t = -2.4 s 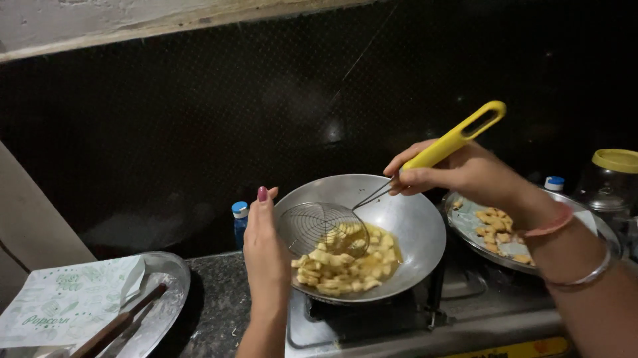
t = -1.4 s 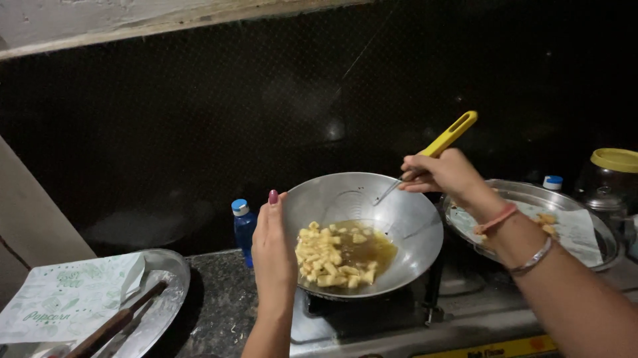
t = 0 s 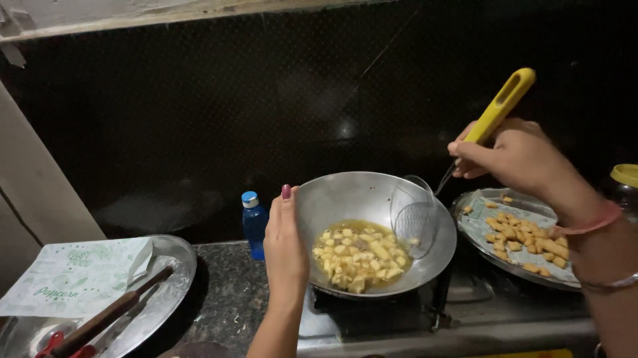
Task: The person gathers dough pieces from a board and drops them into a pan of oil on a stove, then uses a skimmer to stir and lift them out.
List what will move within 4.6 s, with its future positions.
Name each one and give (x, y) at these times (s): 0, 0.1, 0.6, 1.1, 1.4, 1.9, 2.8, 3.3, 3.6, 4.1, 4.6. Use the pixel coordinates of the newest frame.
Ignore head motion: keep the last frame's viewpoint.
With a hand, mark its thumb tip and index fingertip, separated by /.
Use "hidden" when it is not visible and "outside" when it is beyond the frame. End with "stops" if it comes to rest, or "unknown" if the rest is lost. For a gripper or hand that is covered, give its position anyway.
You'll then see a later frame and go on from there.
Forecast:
wire skimmer with yellow handle: (473, 139) (469, 143) (432, 166) (450, 163) (439, 186) (426, 196) (438, 179) (438, 190) (431, 193) (434, 194) (447, 171)
left hand: (283, 191)/(304, 193) (283, 191)/(302, 193) (280, 195)/(299, 195) (265, 194)/(281, 189) (267, 193)/(286, 189) (269, 195)/(286, 193) (270, 196)/(282, 187) (268, 195)/(282, 186) (263, 197)/(280, 185) (264, 201)/(284, 190) (280, 201)/(294, 196)
right hand: (454, 147)/(457, 150) (453, 148)/(453, 154) (421, 165)/(415, 170) (442, 173)/(430, 171) (431, 197)/(418, 196) (417, 210)/(406, 202) (428, 189)/(423, 180) (428, 202)/(416, 199) (421, 207)/(415, 201) (426, 210)/(417, 206) (437, 181)/(431, 174)

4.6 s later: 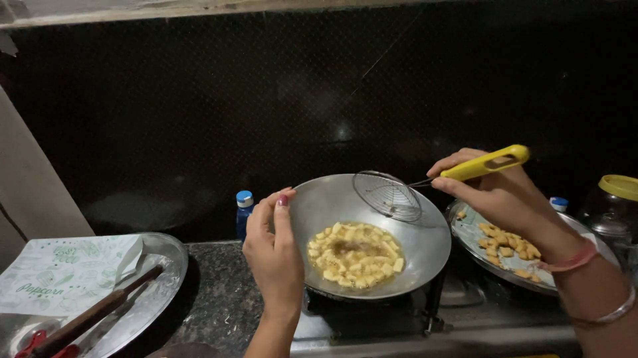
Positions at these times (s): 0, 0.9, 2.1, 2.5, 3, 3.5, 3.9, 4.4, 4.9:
wire skimmer with yellow handle: (448, 175) (451, 169) (434, 183) (458, 182) (442, 203) (445, 191) (457, 180) (449, 183) (442, 188)
left hand: (279, 199)/(293, 195) (268, 196)/(288, 198) (268, 199)/(289, 203) (258, 199)/(282, 199) (262, 198)/(285, 202) stops
right hand: (437, 185)/(432, 178) (443, 177)/(431, 174) (420, 184)/(415, 187) (449, 192)/(435, 190) (433, 214)/(419, 212) (434, 206)/(425, 200) (445, 189)/(441, 183) (435, 181)/(428, 191) (434, 192)/(422, 191)

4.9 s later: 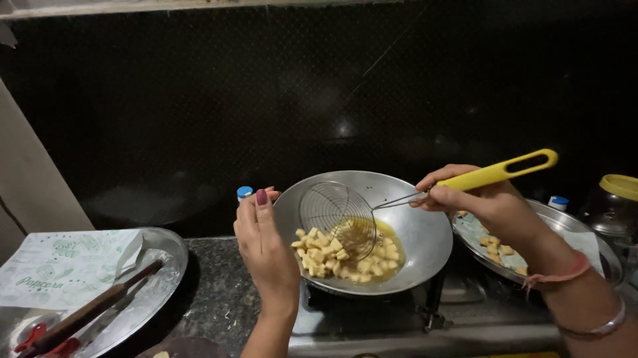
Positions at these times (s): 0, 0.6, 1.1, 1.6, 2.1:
wire skimmer with yellow handle: (444, 186) (454, 203) (447, 200) (465, 191) (475, 175)
left hand: (258, 196)/(281, 202) (259, 197)/(282, 202) (260, 196)/(283, 203) (261, 198)/(283, 204) (257, 198)/(274, 188)
right hand: (436, 189)/(423, 189) (447, 214)/(431, 214) (430, 214)/(426, 207) (457, 199)/(442, 188) (460, 180)/(456, 172)

